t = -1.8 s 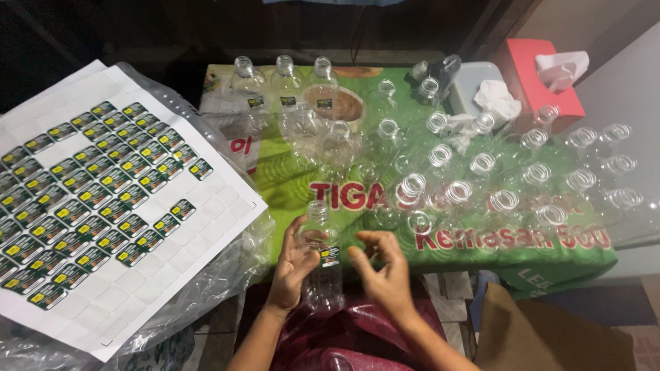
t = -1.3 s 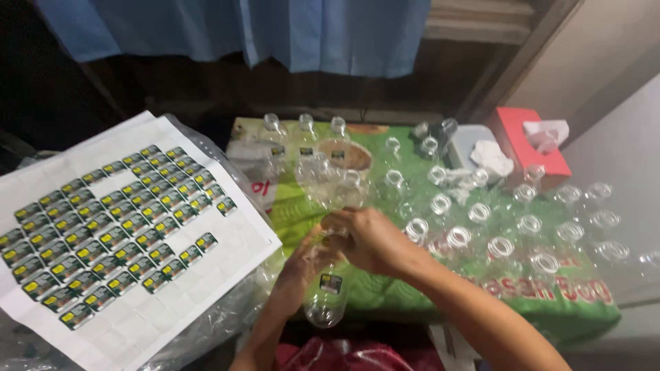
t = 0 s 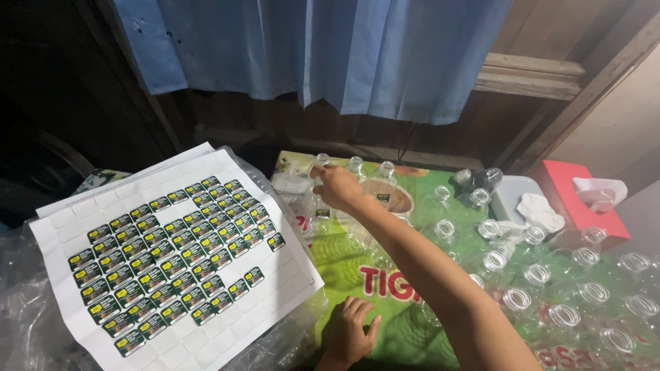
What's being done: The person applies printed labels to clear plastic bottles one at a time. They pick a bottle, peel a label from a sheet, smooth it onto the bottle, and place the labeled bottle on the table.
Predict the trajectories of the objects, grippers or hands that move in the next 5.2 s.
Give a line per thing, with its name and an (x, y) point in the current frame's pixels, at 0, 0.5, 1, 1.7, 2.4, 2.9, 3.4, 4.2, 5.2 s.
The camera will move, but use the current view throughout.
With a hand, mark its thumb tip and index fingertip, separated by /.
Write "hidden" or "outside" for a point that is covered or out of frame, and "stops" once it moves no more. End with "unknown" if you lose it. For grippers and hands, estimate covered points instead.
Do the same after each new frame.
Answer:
clear plastic bottle: (367, 219) (367, 219) (367, 219) (367, 219) (362, 270) (392, 325) (358, 359) outside outside
left hand: (379, 319)/(372, 307) (378, 321)/(373, 309) (377, 320)/(373, 314) (377, 323)/(372, 317) (359, 332)/(331, 303) (383, 325)/(361, 286) (318, 328)/(332, 302) (329, 357)/(349, 325) outside/(325, 335)
right hand: (315, 191)/(314, 176) (328, 209)/(310, 180) (331, 206)/(311, 176) (362, 195)/(363, 177) (363, 247)/(363, 220) (347, 270)/(355, 271) outside/(364, 305) outside/(372, 325) outside/(358, 334)

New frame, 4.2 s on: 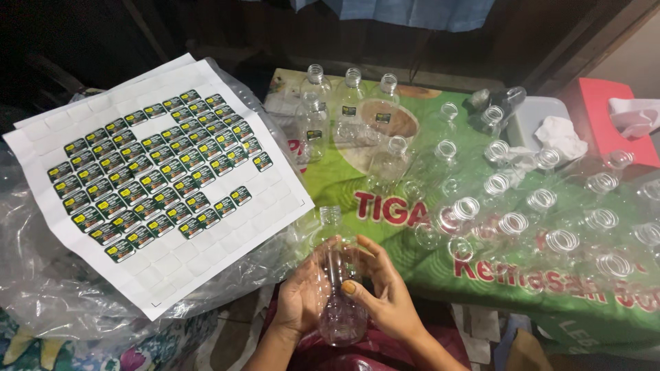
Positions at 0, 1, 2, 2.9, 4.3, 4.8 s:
clear plastic bottle: (339, 280) (325, 278) (307, 284) (234, 310) (247, 295) (306, 296)
green and yellow label: (225, 207) (225, 207) (225, 207) (228, 215) (287, 221) (358, 262)
left hand: (311, 262)/(334, 236) (312, 277)/(312, 246) (320, 274)/(289, 244) (226, 289)/(210, 273) (237, 276)/(229, 257) (302, 280)/(290, 245)
right hand: (343, 288)/(356, 238) (334, 293)/(344, 245) (306, 323)/(317, 263) (232, 219)/(218, 208) (278, 234)/(278, 223) (360, 262)/(360, 249)

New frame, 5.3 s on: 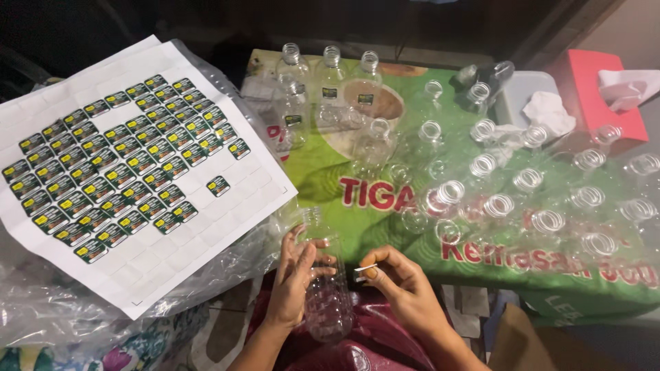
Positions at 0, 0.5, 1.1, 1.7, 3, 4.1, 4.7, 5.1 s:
clear plastic bottle: (324, 278) (338, 272) (351, 265) (351, 264) (350, 264) (346, 259) (336, 253) (326, 196)
green and yellow label: (365, 272) (364, 268) (363, 257) (361, 255) (357, 254) (358, 251) (343, 249) (342, 197)
left hand: (309, 247)/(304, 224) (340, 261)/(322, 218) (350, 253)/(336, 211) (346, 250)/(336, 212) (342, 247)/(335, 213) (329, 241)/(327, 213) (316, 234)/(316, 205) (326, 203)/(315, 161)
right hand: (368, 270)/(365, 267) (374, 266)/(373, 262) (375, 254)/(374, 251) (371, 251)/(371, 247) (368, 251)/(368, 246) (359, 252)/(372, 239) (347, 261)/(370, 231) (343, 190)/(336, 148)

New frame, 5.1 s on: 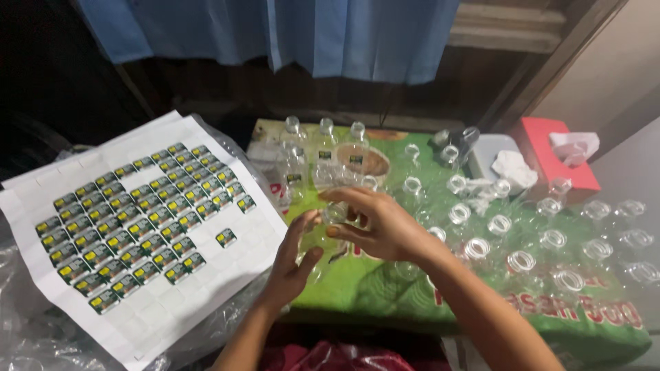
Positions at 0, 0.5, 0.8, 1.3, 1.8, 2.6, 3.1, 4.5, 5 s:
clear plastic bottle: (322, 242) (331, 187) (333, 180) (329, 176) (326, 182) stops
clear plastic bottle: (367, 192) (367, 192) (367, 192) (367, 192) (364, 209) (227, 346) (182, 340) (150, 342) (152, 346)
green and yellow label: (336, 245) (331, 193) (332, 186) (330, 182) (326, 188) stops
green and yellow label: (206, 207) (206, 207) (206, 207) (206, 207) (206, 207) (206, 207) (206, 207) (192, 227) (192, 228)
left hand: (321, 249)/(310, 212) (319, 205)/(306, 179) (321, 211)/(308, 186) (319, 210)/(305, 186) (335, 233)/(319, 204) (283, 313)/(256, 281) (231, 303)/(202, 285) (216, 302)/(185, 288) (218, 303)/(185, 289)
right hand: (336, 236)/(328, 200) (323, 165)/(323, 150) (323, 160)/(322, 149) (323, 160)/(322, 136) (363, 199)/(358, 186) (259, 256)/(257, 246) (230, 228)/(227, 218) (199, 231)/(191, 217) (200, 225)/(196, 222)

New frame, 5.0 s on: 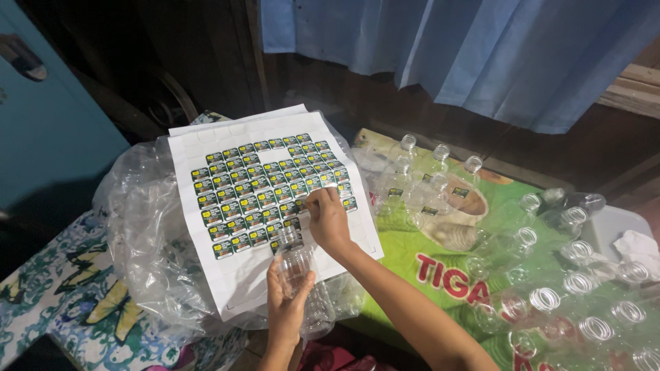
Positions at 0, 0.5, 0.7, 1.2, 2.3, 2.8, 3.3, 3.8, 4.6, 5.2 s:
clear plastic bottle: (304, 285) (332, 290) (368, 302) (420, 331) (421, 330) (418, 326) (421, 324) stops
green and yellow label: (304, 203) (370, 240) (410, 270) (492, 317) (482, 340) (446, 330) (419, 332) (417, 327) stops
left hand: (311, 275)/(283, 253) (334, 284)/(314, 256) (361, 287)/(353, 260) (408, 312)/(418, 285) (393, 293)/(425, 290) (405, 303)/(414, 284) (413, 313)/(413, 278) (410, 312)/(412, 278) (419, 317)/(414, 277) (415, 311)/(414, 277)
right hand: (312, 203)/(311, 199) (376, 242)/(381, 238) (422, 275)/(426, 262) (511, 321)/(510, 310) (494, 340)/(495, 332) (464, 333)/(463, 327) (438, 329)/(440, 316) stops

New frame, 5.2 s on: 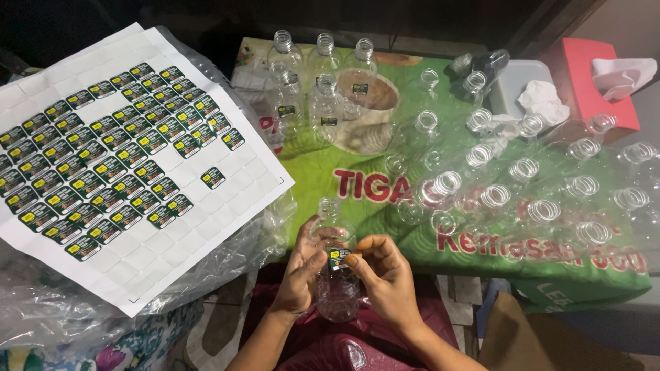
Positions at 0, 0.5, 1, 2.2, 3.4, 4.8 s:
clear plastic bottle: (335, 264) (333, 262) (331, 258) (330, 257) (389, 36) (390, 85)
green and yellow label: (340, 259) (340, 257) (342, 257) (344, 250) hidden (391, 89)
left hand: (325, 253)/(323, 214) (327, 255)/(320, 212) (323, 249)/(316, 212) (318, 245)/(313, 211) (343, 187)/(334, 166) (355, 187)/(341, 162)
right hand: (353, 258)/(358, 248) (353, 256)/(358, 246) (350, 255)/(358, 245) (342, 261)/(356, 246) outside (390, 62)/(398, 34)

